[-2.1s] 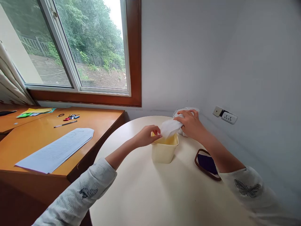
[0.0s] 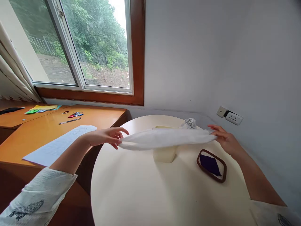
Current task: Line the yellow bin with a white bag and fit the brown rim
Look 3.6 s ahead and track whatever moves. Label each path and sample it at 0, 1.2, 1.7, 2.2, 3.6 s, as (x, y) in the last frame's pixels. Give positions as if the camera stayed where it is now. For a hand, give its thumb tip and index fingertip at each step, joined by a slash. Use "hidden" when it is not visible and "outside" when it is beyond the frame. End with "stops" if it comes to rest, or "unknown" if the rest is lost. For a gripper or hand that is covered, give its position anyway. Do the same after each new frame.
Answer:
white plastic bag: (166, 138) (164, 144) (167, 137) (165, 147) (160, 152)
left hand: (121, 141)/(129, 134) (156, 119)/(158, 126) (155, 122)/(155, 123) (147, 137)/(145, 136) (153, 137)/(154, 138)

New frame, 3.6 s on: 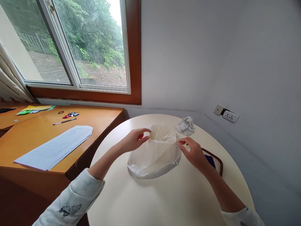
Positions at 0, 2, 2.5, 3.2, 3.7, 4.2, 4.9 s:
white plastic bag: (156, 153) (152, 177) (152, 176) (152, 172) (153, 169) (153, 162) (153, 159)
small yellow bin: (162, 145) (159, 166) (158, 164) (153, 160) (153, 157) (154, 154) (155, 152)
left hand: (149, 138)/(150, 138) (148, 146)/(143, 146) (149, 145)/(144, 145) (144, 140)/(139, 142) (144, 134)/(138, 142) (142, 129)/(139, 138) (140, 137)/(138, 144)

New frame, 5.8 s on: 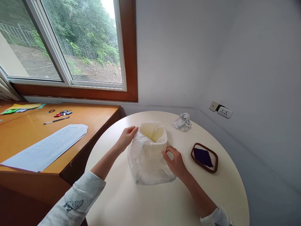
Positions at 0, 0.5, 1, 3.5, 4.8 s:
white plastic bag: (151, 155) (152, 151) (154, 152) (166, 162) (160, 156)
small yellow bin: (152, 149) (152, 149) (152, 149) (163, 156) (158, 148)
brown bin rim: (204, 158) (204, 158) (204, 158) (204, 158) (192, 132)
left hand: (139, 127)/(135, 135) (138, 122)/(133, 126) (154, 151)/(144, 150) (159, 159)/(158, 156) (139, 131)/(142, 132)
right hand: (164, 152)/(166, 156) (169, 153)/(172, 157) (170, 153)/(173, 156) (155, 150)/(157, 153) (195, 149)/(192, 145)

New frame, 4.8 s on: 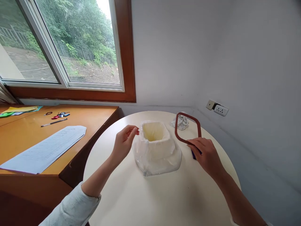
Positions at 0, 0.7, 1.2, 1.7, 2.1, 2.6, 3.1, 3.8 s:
brown bin rim: (188, 129) (157, 126) (155, 129) (155, 131) (156, 132) (158, 132) stops
left hand: (137, 129)/(139, 130) (147, 129)/(144, 115) (145, 131)/(145, 120) (145, 133)/(147, 123) (145, 134)/(147, 125) stops
right hand: (191, 145)/(188, 142) (164, 140)/(165, 138) (163, 140)/(165, 137) (163, 142)/(165, 140) (166, 141)/(166, 140) (169, 126)/(164, 123) stops

